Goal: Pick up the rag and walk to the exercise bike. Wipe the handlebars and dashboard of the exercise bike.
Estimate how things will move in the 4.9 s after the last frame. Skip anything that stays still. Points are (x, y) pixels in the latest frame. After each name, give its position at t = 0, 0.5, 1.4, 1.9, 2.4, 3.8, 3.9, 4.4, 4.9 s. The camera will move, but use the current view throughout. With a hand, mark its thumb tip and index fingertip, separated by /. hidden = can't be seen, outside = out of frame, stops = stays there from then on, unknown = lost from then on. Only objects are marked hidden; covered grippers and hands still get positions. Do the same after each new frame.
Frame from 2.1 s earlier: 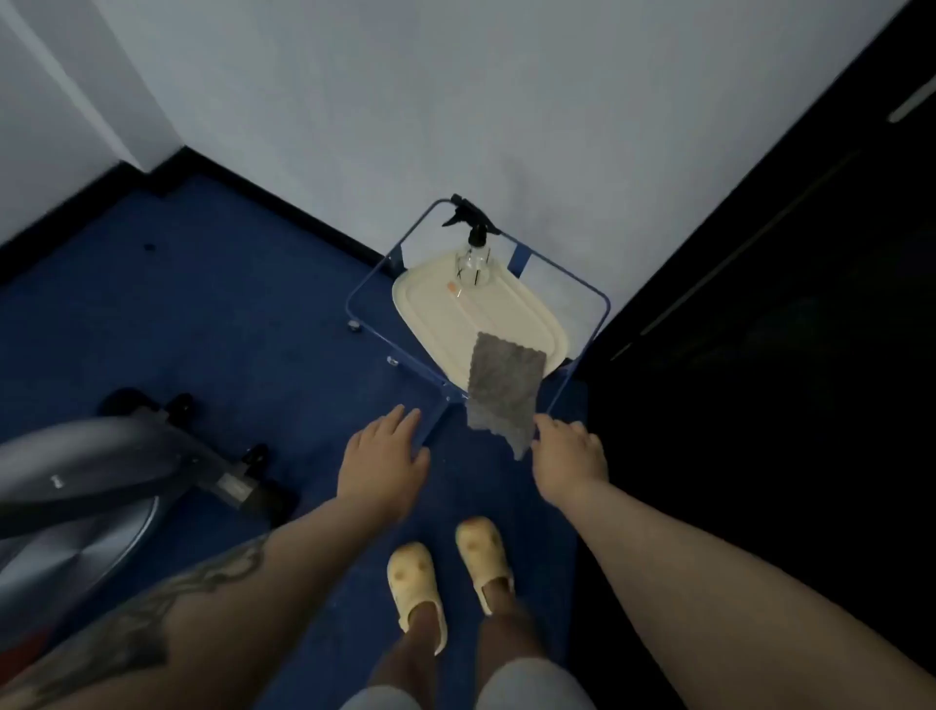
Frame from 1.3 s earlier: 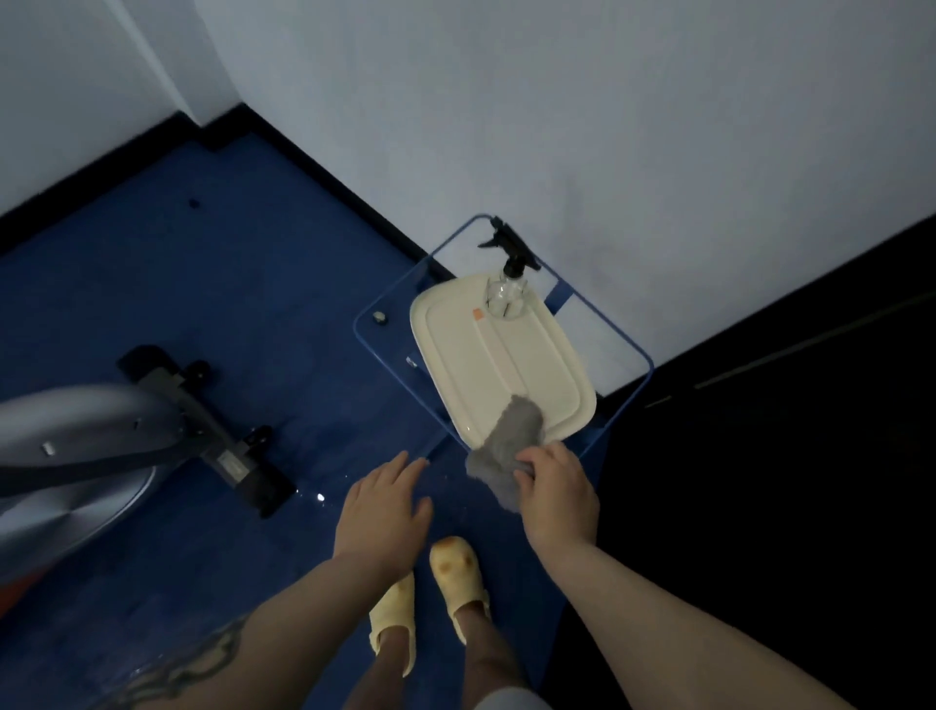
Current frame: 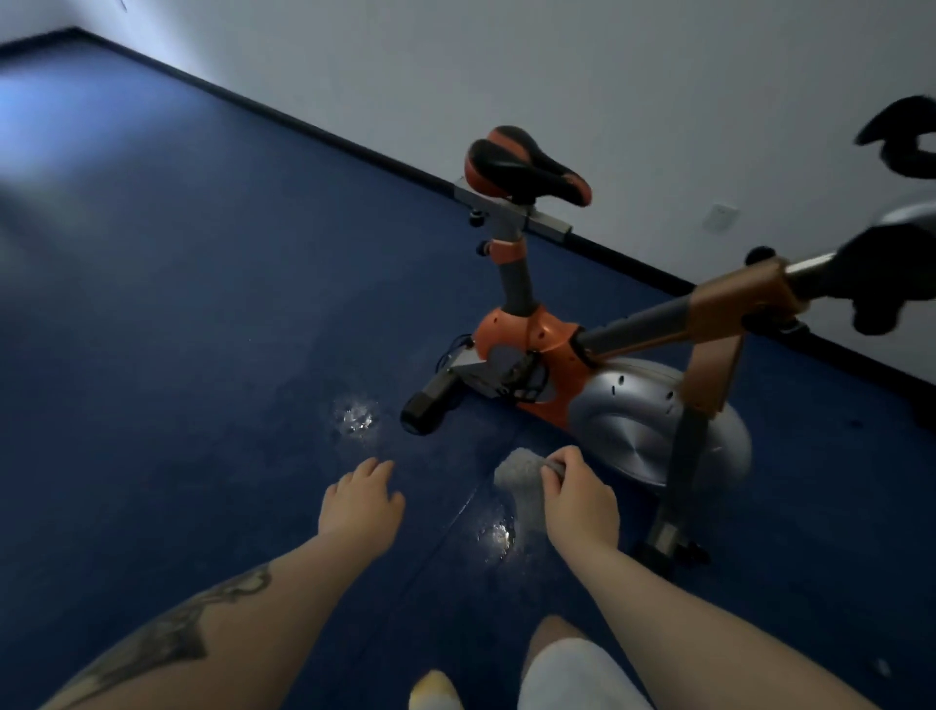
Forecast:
gray cleaning rag: (525, 483) (433, 319) (374, 190) (430, 121) (511, 106) (786, 66) (818, 49) outside (916, 65)
left hand: (396, 487)/(388, 454) (339, 327)/(334, 312) (332, 178)/(339, 175) (412, 118)/(421, 117) (498, 96)/(511, 98) (810, 99)/(843, 97) (847, 88)/(884, 79) outside outside
right hand: (549, 463)/(546, 473) (440, 302)/(442, 305) (391, 180)/(389, 182) (446, 118)/(443, 120) (528, 109)/(522, 113) (796, 83)/(798, 85) (832, 65)/(834, 67) (921, 82)/outside (890, 99)/(897, 90)

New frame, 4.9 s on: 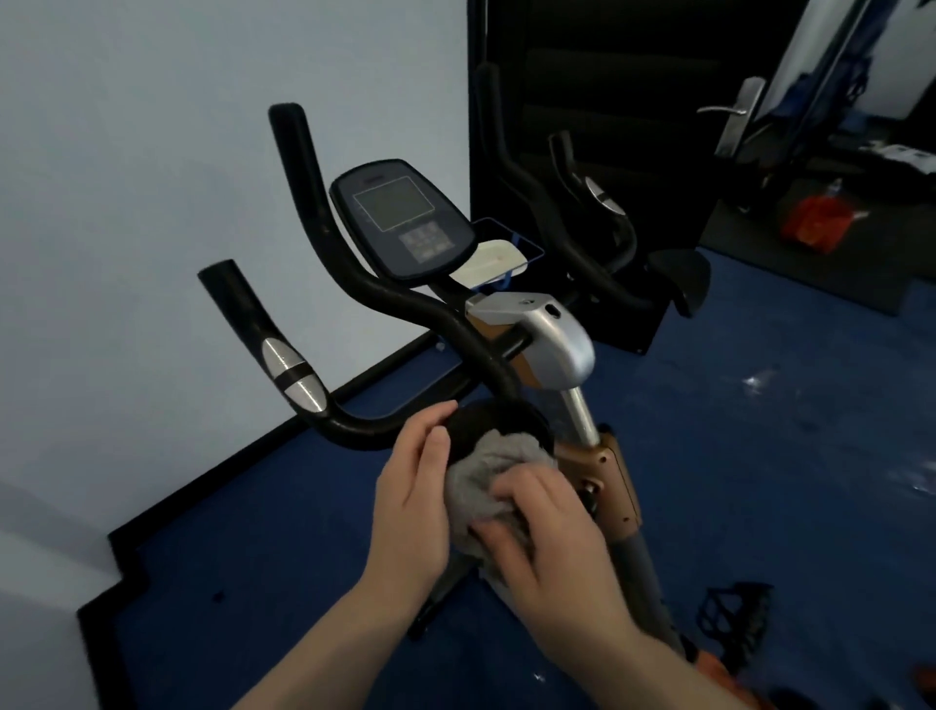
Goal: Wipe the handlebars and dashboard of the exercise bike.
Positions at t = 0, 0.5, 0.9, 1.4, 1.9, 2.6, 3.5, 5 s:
gray cleaning rag: (490, 480) (494, 383) (482, 453) (501, 447) (501, 413) (500, 475) (480, 373) (317, 254)
left hand: (437, 427)/(464, 407) (443, 426)/(465, 410) (434, 428)/(469, 422) (433, 431)/(470, 422) (431, 428)/(469, 420) (428, 431)/(468, 419) (451, 401)/(450, 372) (262, 279)/(258, 255)
right hand: (475, 518)/(479, 506) (504, 409)/(501, 385) (466, 410)/(478, 390) (519, 420)/(506, 399) (525, 403)/(500, 381) (521, 481)/(495, 458) (504, 401)/(489, 388) (323, 285)/(315, 274)

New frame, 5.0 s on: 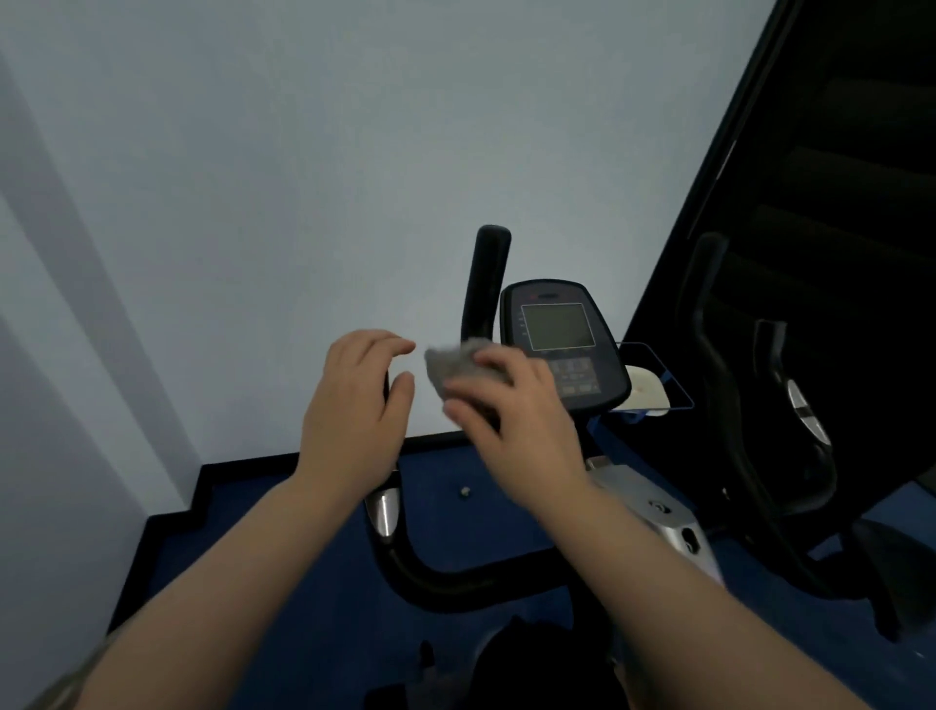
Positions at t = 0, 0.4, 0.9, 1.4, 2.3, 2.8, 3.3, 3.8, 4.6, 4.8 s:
gray cleaning rag: (459, 369) (470, 355) (482, 377) (492, 289) (512, 302) (470, 228) (454, 331) (481, 425) (568, 536) (596, 543)
left hand: (400, 370)/(409, 345) (397, 370)/(410, 345) (400, 374)/(411, 351) (401, 375)/(414, 352) (402, 375)/(414, 355) (399, 377)/(413, 357) (396, 373)/(413, 355) (403, 374)/(417, 356) (543, 453)/(563, 430) (550, 473)/(566, 447)
right hand: (450, 403)/(448, 386) (457, 383)/(450, 349) (479, 403)/(476, 393) (496, 286)/(499, 277) (517, 264)/(516, 251) (471, 269)/(463, 241) (468, 353)/(455, 337) (508, 431)/(489, 425) (575, 557)/(565, 532) (610, 553)/(597, 524)

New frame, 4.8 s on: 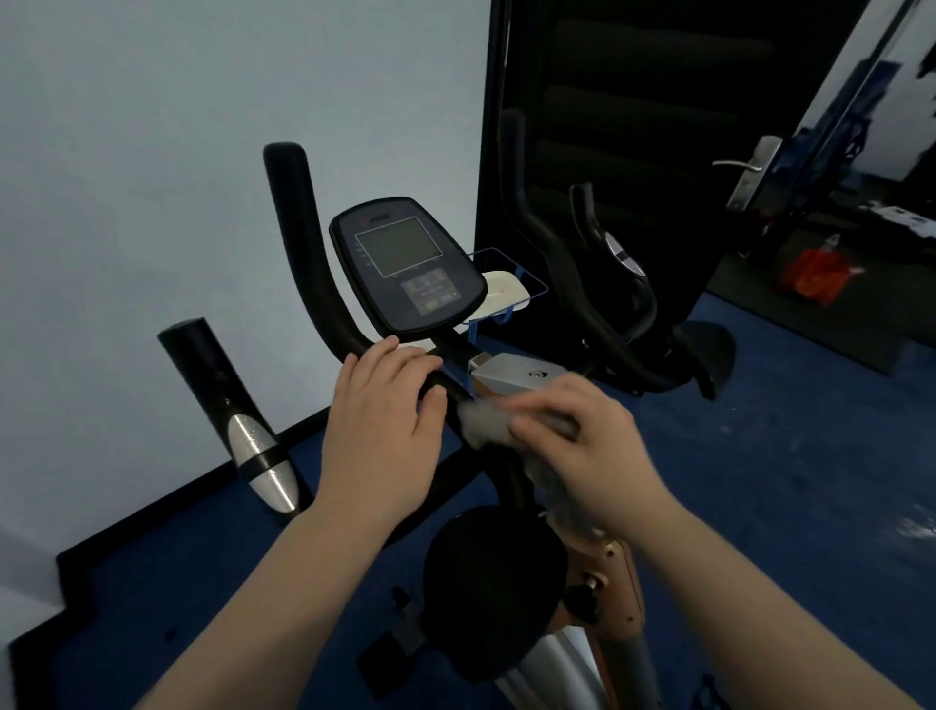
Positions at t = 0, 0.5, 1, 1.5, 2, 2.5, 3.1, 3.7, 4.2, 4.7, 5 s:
gray cleaning rag: (494, 425) (500, 403) (488, 371) (468, 424) (428, 445) (313, 501) (242, 437) (165, 337) (185, 330) (154, 312) (150, 301)
left hand: (435, 382)/(443, 354) (446, 399)/(445, 362) (439, 386)/(442, 361) (421, 366)/(438, 346) (227, 365)/(215, 304) (189, 367)/(208, 306) (141, 356)/(188, 308) (113, 354)/(172, 314) (69, 336)/(138, 310) (73, 340)/(141, 314) (113, 334)/(168, 313)
right hand: (509, 427)/(490, 408) (503, 406)/(497, 410) (491, 369)/(477, 360) (480, 430)/(458, 420) (412, 444)/(412, 453) (311, 488)/(319, 489) (211, 495)/(260, 420) (150, 346)/(176, 287) (179, 316)/(207, 307) (152, 342)/(146, 301) (137, 349)/(146, 280)

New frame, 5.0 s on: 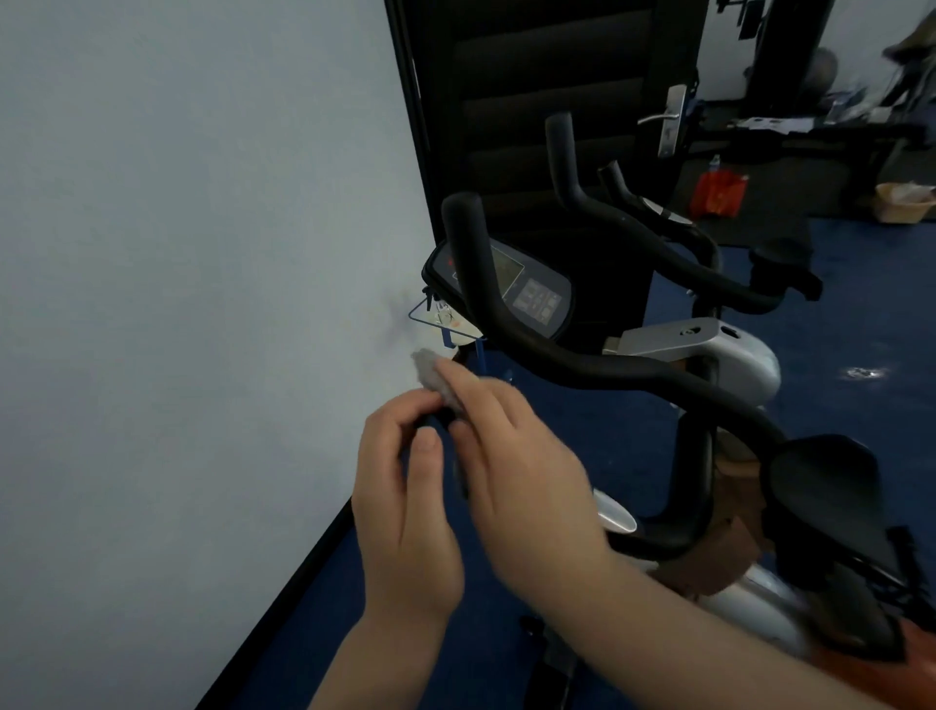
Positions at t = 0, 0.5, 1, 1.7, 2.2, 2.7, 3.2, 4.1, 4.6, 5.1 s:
gray cleaning rag: (436, 381) (632, 524) (653, 483) (659, 540) (676, 501) (638, 541) (612, 533) (658, 473) (654, 467) (692, 466)
left hand: (426, 426)/(451, 387) (527, 428)/(512, 431) (592, 439)/(554, 486) (591, 445)/(551, 491) (592, 442)/(554, 487) (592, 443)/(552, 487) (589, 442)/(552, 486) (592, 441)/(554, 485) (589, 444)/(552, 490) (593, 449)/(554, 493)
right hand: (446, 433)/(421, 363) (645, 535)/(626, 499) (685, 465)/(712, 429) (722, 495)/(687, 482) (720, 453)/(697, 447) (671, 484)/(641, 492) (650, 504)/(620, 498) (682, 463)/(715, 419) (683, 465)/(697, 417) (672, 488)/(747, 447)

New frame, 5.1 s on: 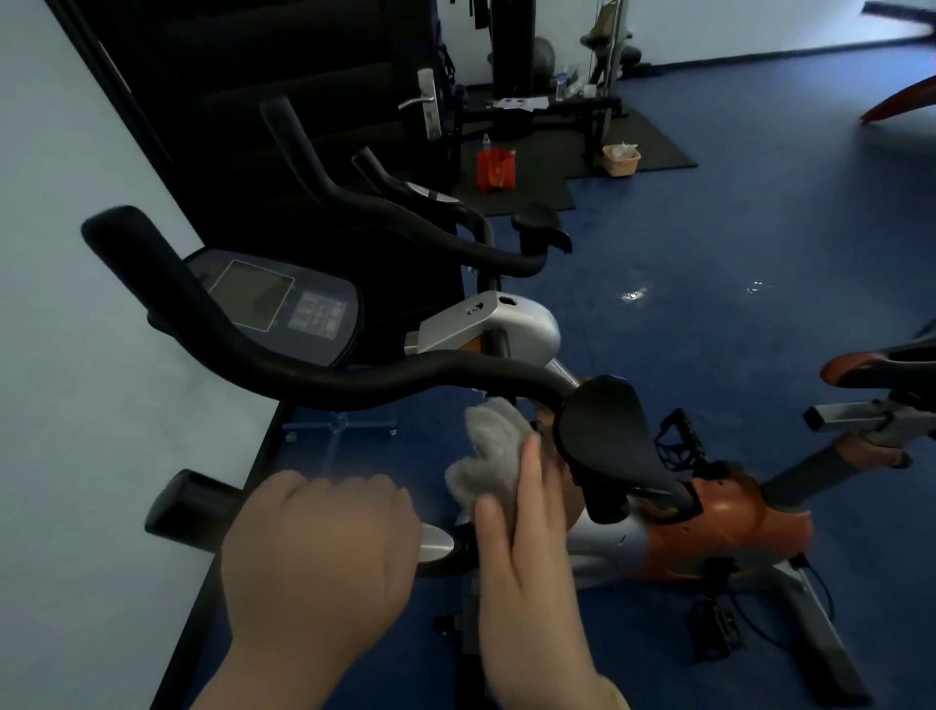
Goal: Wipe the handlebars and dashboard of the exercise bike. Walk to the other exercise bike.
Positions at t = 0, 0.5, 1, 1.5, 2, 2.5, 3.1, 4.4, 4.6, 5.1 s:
gray cleaning rag: (491, 454) (500, 458) (432, 502) (394, 549) (552, 604) outside outside outside outside (786, 217)
left hand: (390, 477)/(363, 543) (382, 468)/(362, 540) (279, 518)/(298, 472) (152, 575)/(155, 463) (545, 650)/(520, 543) outside outside outside (925, 285)/(904, 289) (789, 277)/(775, 282)
right hand: (479, 484)/(533, 417) (495, 449)/(485, 430) (432, 537)/(437, 476) (218, 493)/(236, 433) (585, 629)/(561, 554) outside outside outside outside (785, 209)/(772, 216)

